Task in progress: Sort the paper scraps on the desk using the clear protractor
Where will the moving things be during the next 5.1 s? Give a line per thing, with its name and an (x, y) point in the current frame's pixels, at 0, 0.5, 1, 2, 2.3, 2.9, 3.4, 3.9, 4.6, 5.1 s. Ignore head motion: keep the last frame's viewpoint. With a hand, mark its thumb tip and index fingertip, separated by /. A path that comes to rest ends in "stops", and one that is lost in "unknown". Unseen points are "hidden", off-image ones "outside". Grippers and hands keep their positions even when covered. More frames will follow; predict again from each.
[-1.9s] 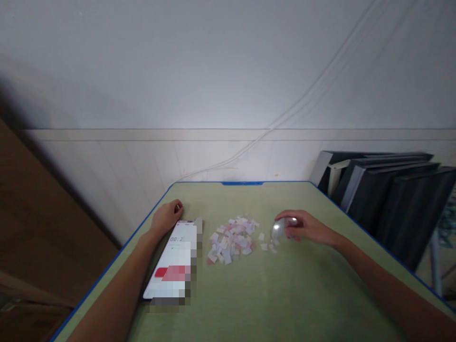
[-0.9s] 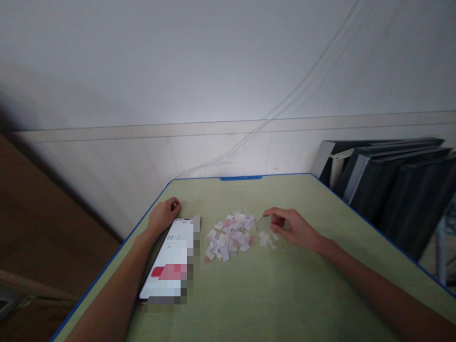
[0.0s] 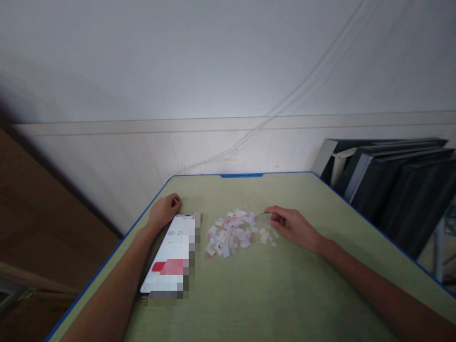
clear plastic protractor: (266, 220) (270, 217) (268, 223) (276, 226) (275, 219) (278, 225) (275, 221) (277, 220) (280, 221) (277, 226)
right hand: (273, 220)/(264, 215) (274, 220)/(265, 213) (273, 223)/(263, 216) (279, 227)/(271, 222) (280, 221)/(270, 214) (283, 225)/(274, 221) (280, 223)/(271, 217) (282, 221)/(272, 215) (286, 223)/(275, 218) (281, 228)/(272, 223)

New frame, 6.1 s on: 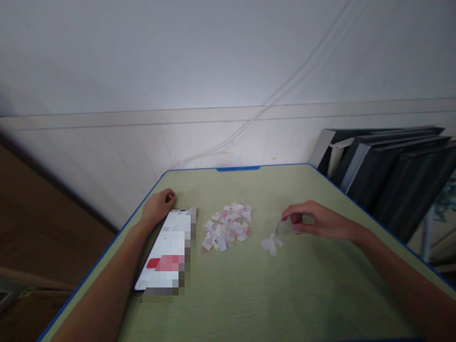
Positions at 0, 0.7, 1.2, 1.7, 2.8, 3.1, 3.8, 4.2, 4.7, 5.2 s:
clear plastic protractor: (288, 227) (290, 229) (288, 218) (289, 218) (282, 211) (279, 212) (279, 221) (281, 224) (283, 218) (279, 227)
right hand: (288, 226)/(282, 222) (290, 227)/(282, 224) (290, 219)/(281, 216) (291, 219)/(282, 217) (286, 212)/(276, 208) (283, 213)/(274, 208) (282, 219)/(272, 215) (284, 222)/(274, 219) (286, 221)/(277, 216) (282, 228)/(274, 225)

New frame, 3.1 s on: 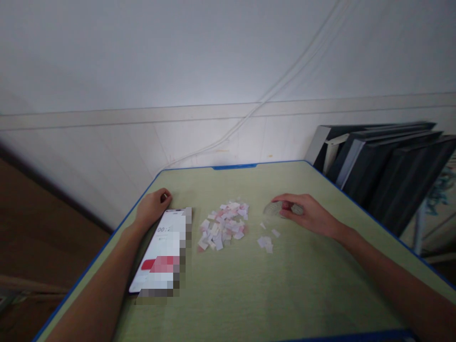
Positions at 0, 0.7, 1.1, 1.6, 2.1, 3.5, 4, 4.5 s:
clear plastic protractor: (276, 209) (275, 218) (278, 221) (279, 215) (275, 224) (281, 247) (293, 241) (304, 309)
small cluster of paper scraps: (266, 243) (266, 243) (266, 243) (266, 243) (266, 242) (278, 272) (293, 288) (314, 336)
right hand: (280, 210)/(270, 206) (279, 217)/(269, 213) (280, 219)/(271, 216) (283, 218)/(273, 214) (279, 225)/(271, 223) (280, 252)/(278, 253) (291, 244)/(297, 244) (317, 316)/(317, 299)

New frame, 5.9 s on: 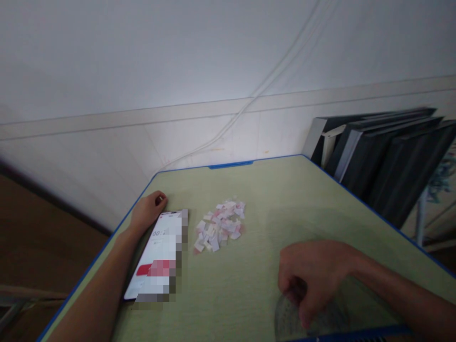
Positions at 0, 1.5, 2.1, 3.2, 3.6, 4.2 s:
clear plastic protractor: (299, 314) (256, 232) (250, 232) (253, 231) (253, 241) (260, 249)
pair of white paper scraps: hidden (238, 245) (243, 255) (243, 255) (246, 260) (251, 266)
right hand: (308, 334)/(310, 308) (258, 235)/(262, 237) (254, 235)/(260, 240) (257, 234)/(260, 240) (258, 243)/(260, 248) (264, 250)/(272, 254)

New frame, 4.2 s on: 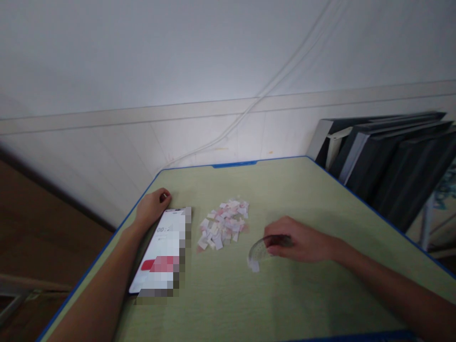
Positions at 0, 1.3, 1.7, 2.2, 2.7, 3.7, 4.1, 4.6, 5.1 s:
clear plastic protractor: (263, 249) (265, 241) (268, 237) (268, 238) (272, 250) (272, 274) (273, 280) (274, 280) (273, 284)
pair of white paper scraps: (254, 265) (252, 251) (253, 252) (259, 247) (258, 259) (258, 290) (260, 297) (262, 299) (261, 305)
right hand: (267, 250)/(275, 254) (268, 242)/(277, 250) (270, 238)/(281, 247) (273, 237)/(283, 246) (274, 256)/(284, 260) (278, 282)/(281, 284) (279, 288)/(282, 288) (279, 289)/(280, 288) (279, 292)/(279, 293)

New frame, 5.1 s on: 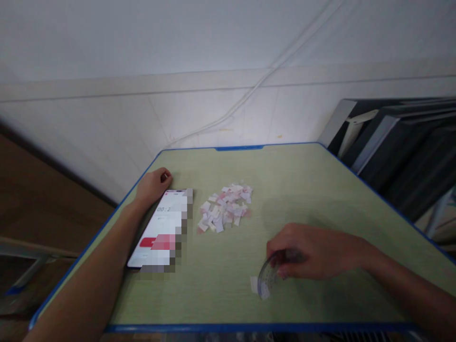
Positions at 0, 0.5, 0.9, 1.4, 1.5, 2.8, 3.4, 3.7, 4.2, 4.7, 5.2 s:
clear plastic protractor: (272, 269) (272, 274) (271, 272) (266, 253) (265, 247) (264, 219) stops
pair of white paper scraps: (259, 287) (259, 294) (258, 292) (254, 269) (253, 262) (251, 245) stops
right hand: (278, 277)/(278, 277) (278, 283)/(278, 283) (278, 282)/(278, 282) (271, 262)/(272, 261) (270, 255)/(273, 255) (267, 224)/(274, 227) stops

